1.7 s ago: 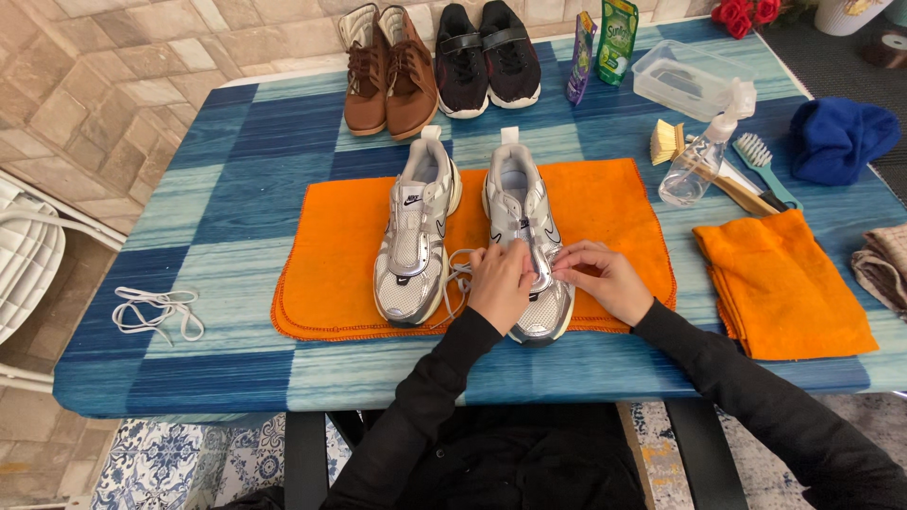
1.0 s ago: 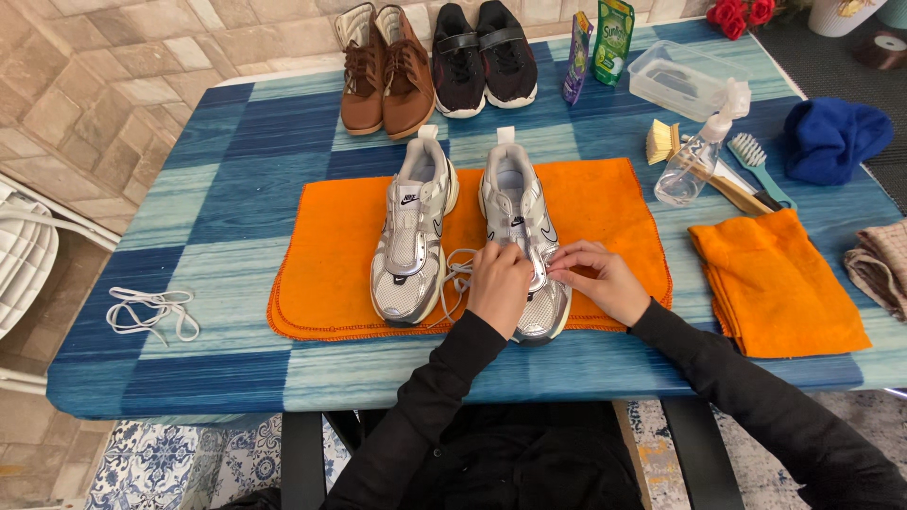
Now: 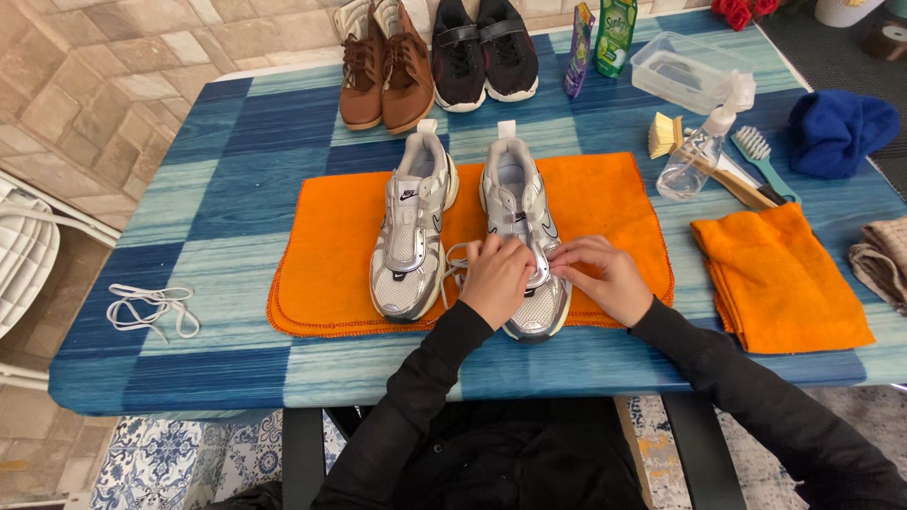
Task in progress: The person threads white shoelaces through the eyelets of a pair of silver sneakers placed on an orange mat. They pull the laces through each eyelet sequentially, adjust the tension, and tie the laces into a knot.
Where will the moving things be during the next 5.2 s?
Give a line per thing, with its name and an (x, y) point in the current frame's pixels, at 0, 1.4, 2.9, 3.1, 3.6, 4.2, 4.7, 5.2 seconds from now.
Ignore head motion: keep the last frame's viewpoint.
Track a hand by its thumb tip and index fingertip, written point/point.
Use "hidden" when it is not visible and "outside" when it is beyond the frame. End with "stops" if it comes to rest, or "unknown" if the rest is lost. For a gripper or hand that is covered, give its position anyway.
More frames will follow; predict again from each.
white shoelace: (543, 266) (544, 261) (529, 262) (523, 260) (520, 258) (566, 265) (554, 288) (561, 292)
left hand: (531, 270)/(528, 273) (529, 272)/(528, 273) (536, 271)/(523, 252) (530, 267)/(523, 252) (530, 262)/(524, 252) (529, 268)/(529, 269) (528, 272)/(527, 270) (538, 283)/(533, 276)
right hand: (554, 273)/(550, 267) (552, 264)/(555, 245) (547, 262)/(558, 242) (535, 276)/(535, 261) (534, 267)/(530, 258) (595, 253)/(584, 239) (571, 267)/(566, 254) (559, 275)/(557, 266)

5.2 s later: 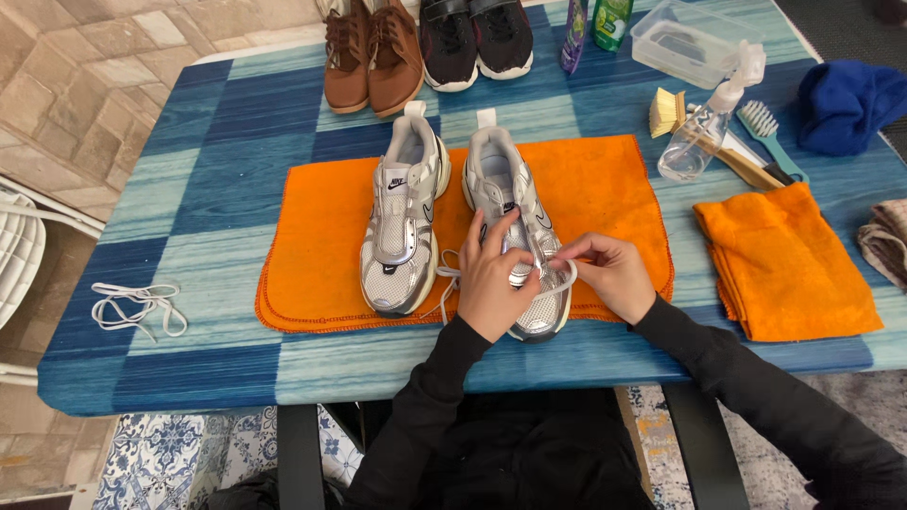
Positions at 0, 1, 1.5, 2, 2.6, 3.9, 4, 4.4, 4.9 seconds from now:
white shoelace: (558, 283) (539, 271) (539, 273) (547, 282) (542, 281) (536, 281) (536, 280) (494, 280) (499, 279)
left hand: (534, 275)/(529, 267) (521, 268)/(529, 267) (519, 269)/(526, 267) (527, 266)/(530, 264) (523, 266)/(523, 267) (524, 259)/(518, 263) (523, 256)/(518, 262) (479, 199)/(473, 202) (505, 203)/(500, 170)
right hand: (556, 265)/(554, 255) (550, 269)/(550, 264) (548, 272)/(546, 267) (556, 269)/(548, 261) (548, 271)/(535, 247) (549, 284)/(546, 256) (552, 280)/(539, 256) (544, 267)/(535, 258) (523, 248)/(523, 242)

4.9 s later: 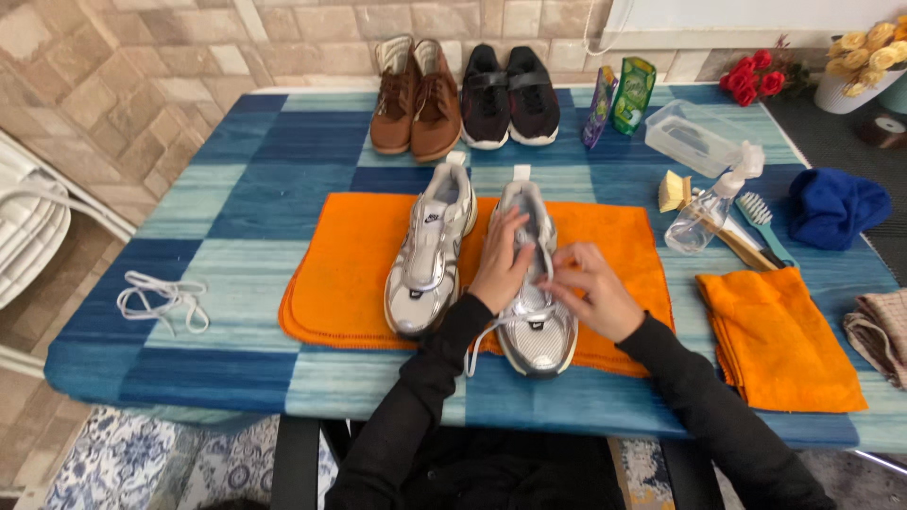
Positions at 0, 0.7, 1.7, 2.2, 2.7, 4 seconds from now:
white shoelace: (519, 315) (527, 304) (535, 311) (541, 304) (555, 300) (564, 307)
left hand: (531, 247)/(529, 218) (521, 258)/(527, 235) (562, 266)/(581, 251) (519, 269)/(549, 239) (508, 266)/(547, 243) (536, 288)/(527, 289)
right hand: (545, 288)/(545, 283) (528, 226)/(527, 229) (541, 284)/(549, 294) (586, 263)/(587, 297) (647, 264)/(653, 299) (568, 289)/(580, 307)

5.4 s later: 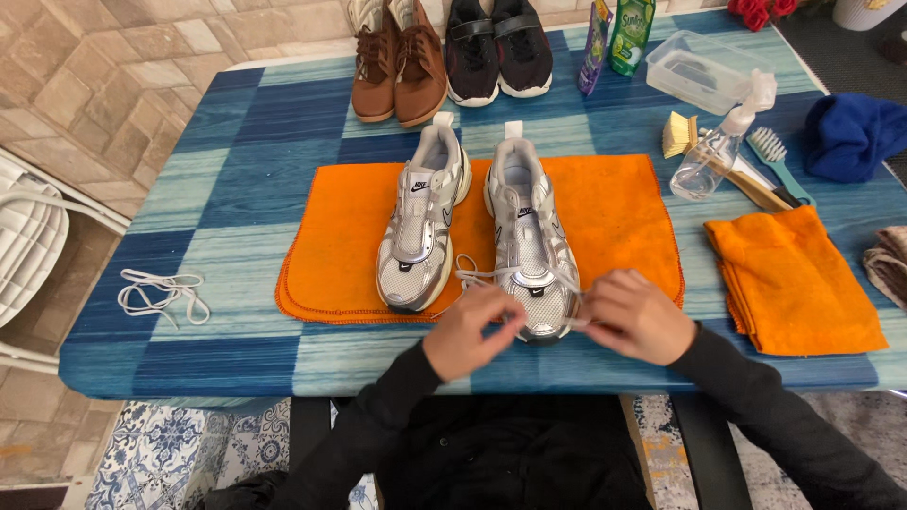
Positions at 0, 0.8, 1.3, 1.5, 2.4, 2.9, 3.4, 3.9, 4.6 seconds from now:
white shoelace: (533, 280) (563, 280) (566, 273) (570, 261) (545, 271) (556, 266) (565, 260) (539, 264) (537, 266)
left hand: (520, 326)/(523, 324) (554, 297)/(540, 265) (551, 302)/(539, 269) (548, 302)/(539, 271) (547, 272)/(536, 272) (519, 247)/(529, 267) (520, 250)/(522, 267) (491, 256)/(493, 248) (490, 263)/(499, 267)
right hand: (577, 324)/(581, 320) (559, 251)/(567, 272) (607, 233)/(623, 257) (637, 226)/(653, 247) (551, 265)/(565, 259) (574, 251)/(573, 268) (640, 231)/(670, 257) (588, 256)/(584, 226) (578, 256)/(561, 269)

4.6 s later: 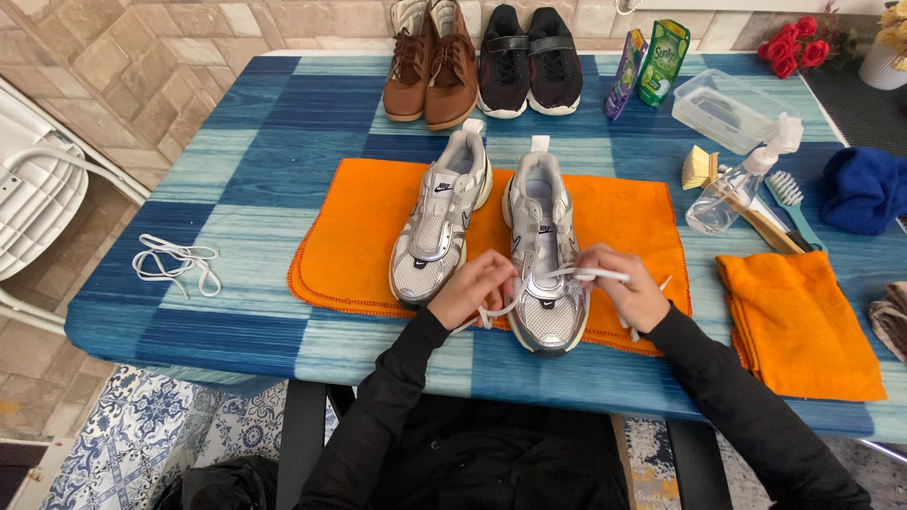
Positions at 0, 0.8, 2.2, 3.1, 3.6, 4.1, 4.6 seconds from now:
left hand: (507, 268)/(514, 274) (498, 256)/(518, 271) (513, 273)/(505, 275) (531, 289)/(537, 266) (528, 276)/(510, 291) (493, 274)/(488, 290) (474, 256)/(456, 274)
right hand: (595, 271)/(576, 282) (554, 293)/(562, 255) (583, 289)/(563, 265) (564, 273)/(564, 282) (566, 272)/(576, 276) (602, 263)/(595, 281) (603, 265)/(605, 287)

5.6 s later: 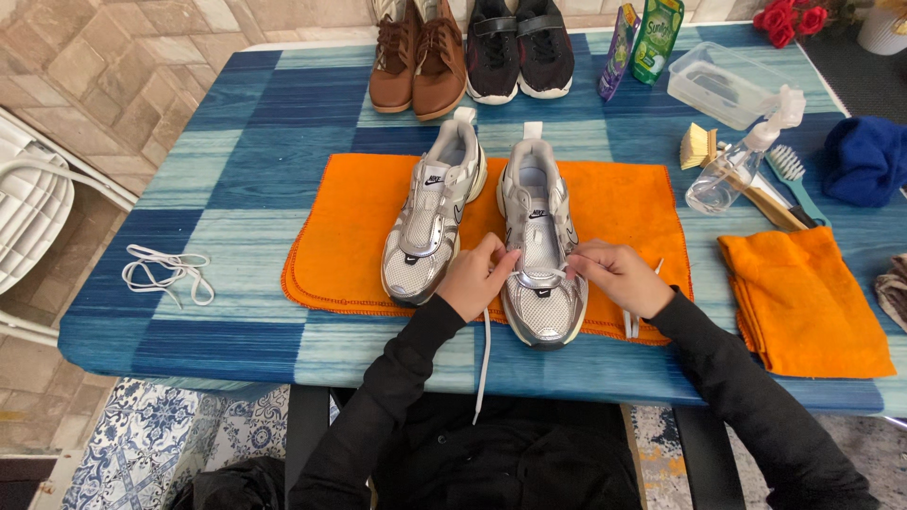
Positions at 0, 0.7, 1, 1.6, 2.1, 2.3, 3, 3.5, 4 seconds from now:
white shoelace: (546, 273) (516, 276) (515, 278) (528, 272) (558, 270) (547, 271) (567, 269) (518, 275) (559, 270)
left hand: (517, 254)/(502, 264) (496, 256)/(489, 250) (498, 262)/(530, 255) (526, 293)/(536, 260) (524, 294)/(533, 270) (533, 284)/(533, 268) (528, 286)/(533, 267) (527, 283)/(512, 258) (529, 284)/(512, 268)
right hand: (569, 260)/(573, 282) (539, 266)/(543, 264) (537, 280)/(545, 274) (547, 269)/(546, 270) (580, 268)/(577, 272) (548, 278)/(547, 258) (590, 262)/(605, 265) (537, 277)/(549, 269) (602, 261)/(602, 264)

